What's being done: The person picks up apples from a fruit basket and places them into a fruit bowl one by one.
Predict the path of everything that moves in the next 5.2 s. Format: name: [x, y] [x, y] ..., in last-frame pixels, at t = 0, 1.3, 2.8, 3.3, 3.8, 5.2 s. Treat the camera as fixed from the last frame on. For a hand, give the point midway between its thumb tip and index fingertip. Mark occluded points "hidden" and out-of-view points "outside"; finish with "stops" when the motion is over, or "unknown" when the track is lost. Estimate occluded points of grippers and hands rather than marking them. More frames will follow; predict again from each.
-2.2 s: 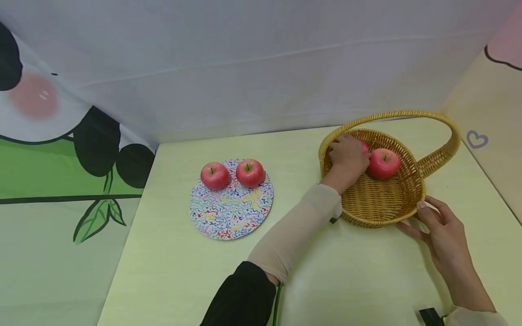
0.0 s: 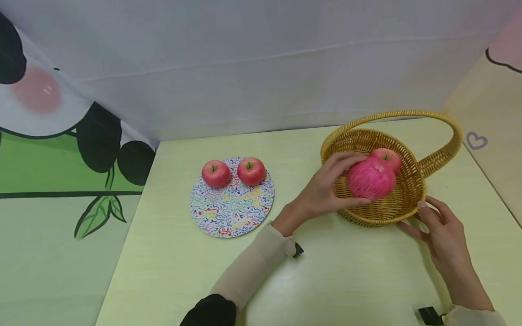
deep pink round fruit: [371, 178] [323, 184] [256, 188] [235, 191] [217, 197] [213, 204]
left hand: [359, 182] [310, 190] [248, 189] [228, 193] [211, 199] [204, 203]

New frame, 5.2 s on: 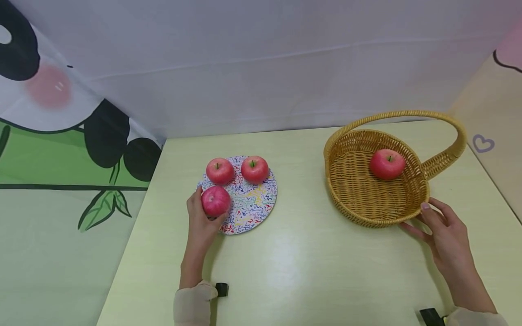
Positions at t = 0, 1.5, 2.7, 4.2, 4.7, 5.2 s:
left hand: [208, 200] [247, 189] [338, 190] [383, 160] stops

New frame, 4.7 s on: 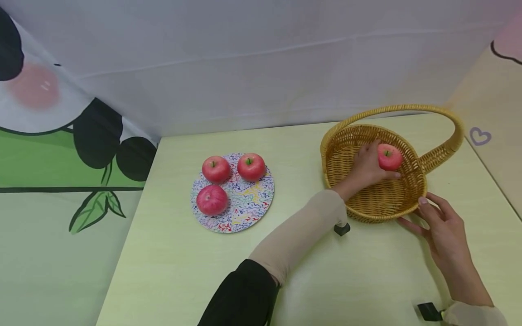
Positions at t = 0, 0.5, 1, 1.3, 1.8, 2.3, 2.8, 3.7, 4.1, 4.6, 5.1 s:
red apple with green stem: [388, 158] [388, 158] [388, 155] [388, 154] [389, 154] [386, 160] [379, 168] [350, 185] [330, 188] [299, 187] [278, 188]
left hand: [382, 156] [380, 157] [381, 157] [383, 156] [384, 154] [380, 159] [373, 167] [343, 185] [323, 187] [292, 186] [271, 186]

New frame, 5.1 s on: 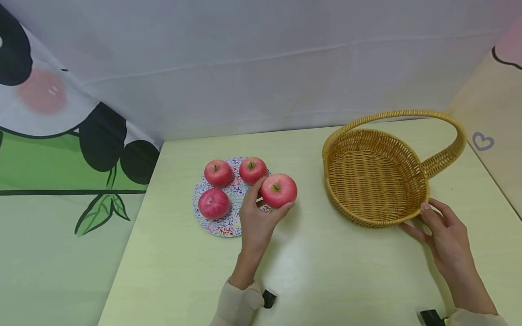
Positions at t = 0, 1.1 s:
red apple with green stem: [279, 191] [252, 200]
left hand: [272, 189] [245, 196]

